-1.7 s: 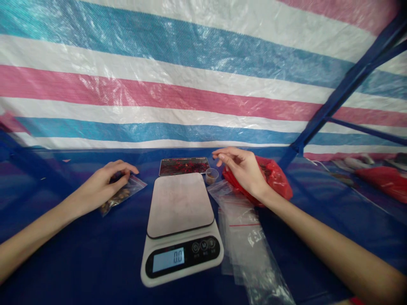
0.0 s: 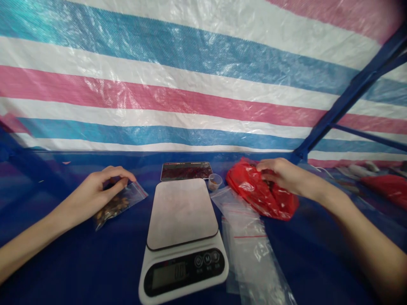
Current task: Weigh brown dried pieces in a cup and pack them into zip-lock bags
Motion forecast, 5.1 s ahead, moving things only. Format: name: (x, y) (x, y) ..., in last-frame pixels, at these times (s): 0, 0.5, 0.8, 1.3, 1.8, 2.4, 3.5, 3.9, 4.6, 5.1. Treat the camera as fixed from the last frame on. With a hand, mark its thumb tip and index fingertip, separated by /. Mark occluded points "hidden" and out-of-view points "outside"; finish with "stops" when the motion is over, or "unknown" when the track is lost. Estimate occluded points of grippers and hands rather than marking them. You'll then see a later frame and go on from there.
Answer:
brown dried piece: hidden hidden (263, 164) (219, 168) (214, 174) hidden hidden hidden hidden hidden
right hand: (253, 173)/(259, 179) (257, 176)/(249, 182) (269, 162)/(263, 166) (219, 171)/(220, 172) (214, 173)/(214, 176) (221, 172)/(214, 181) (214, 192)/(209, 188) (215, 184)/(211, 186) (212, 184)/(208, 186) (220, 164)/(218, 166)

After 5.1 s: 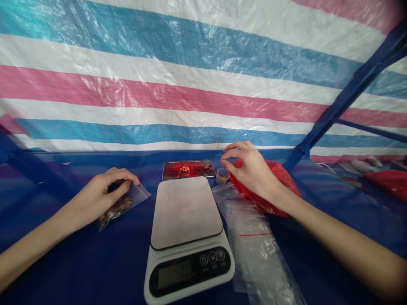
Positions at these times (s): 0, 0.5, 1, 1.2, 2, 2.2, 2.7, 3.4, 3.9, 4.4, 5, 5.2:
brown dried piece: hidden hidden hidden hidden hidden hidden hidden hidden hidden hidden (262, 159) (245, 155)
right hand: (222, 160)/(220, 163) (208, 163)/(205, 166) (224, 170)/(222, 176) (243, 159)/(239, 163) (259, 162)/(254, 171) (266, 161)/(258, 168) (263, 169)/(257, 173) (265, 161)/(260, 165) (229, 170)/(222, 170) (255, 162)/(252, 163) (260, 160)/(260, 161) (247, 156)/(247, 155)

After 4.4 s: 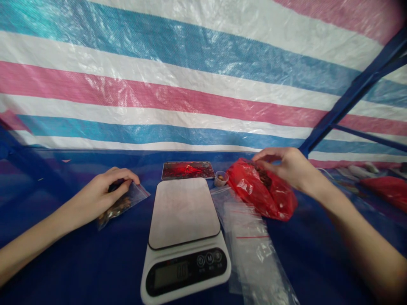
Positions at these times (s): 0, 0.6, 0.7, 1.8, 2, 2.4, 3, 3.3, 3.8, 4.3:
brown dried piece: hidden (262, 163) (244, 159) (227, 173) (224, 173) hidden hidden hidden hidden hidden
right hand: (254, 166)/(251, 167) (259, 164)/(259, 165) (247, 159)/(247, 159) (225, 174)/(221, 177) (224, 174)/(218, 172) (236, 173)/(220, 175) (241, 177)/(223, 184) unknown

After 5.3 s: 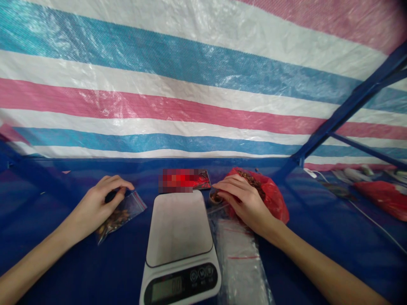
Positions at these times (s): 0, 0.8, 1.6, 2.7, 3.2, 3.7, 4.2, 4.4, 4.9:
right hand: (222, 189)/(214, 189) (248, 186)/(237, 186) (247, 179)/(242, 184) (216, 190)/(216, 191) (221, 192)/(212, 194) (254, 179)/(243, 181) (252, 186)/(244, 193) (250, 190)/(241, 193) (252, 183)/(245, 187)

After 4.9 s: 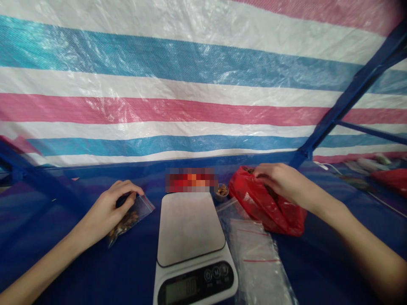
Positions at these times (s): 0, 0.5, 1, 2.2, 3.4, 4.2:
right hand: (261, 177)/(254, 182) (262, 178)/(257, 182) (264, 185)/(251, 189) (263, 177)/(255, 185) (261, 176)/(260, 188) (222, 177)/(217, 183)

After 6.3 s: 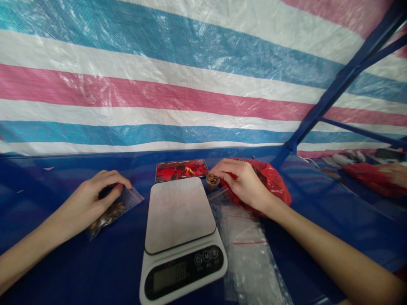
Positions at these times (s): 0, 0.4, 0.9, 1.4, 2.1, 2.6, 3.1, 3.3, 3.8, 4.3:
small clear plastic cup: (212, 181) (212, 181) (212, 181) (212, 181) (212, 181) (212, 181) (212, 181) (213, 181) (191, 194) (187, 196)
right hand: (217, 170)/(210, 179) (216, 172)/(211, 180) (218, 175)/(213, 179) (252, 227)/(259, 251) (240, 232)/(224, 272) (238, 221)/(236, 254) (213, 188)/(205, 164) (212, 185)/(204, 163) (188, 204)/(178, 166) (219, 192)/(222, 189)

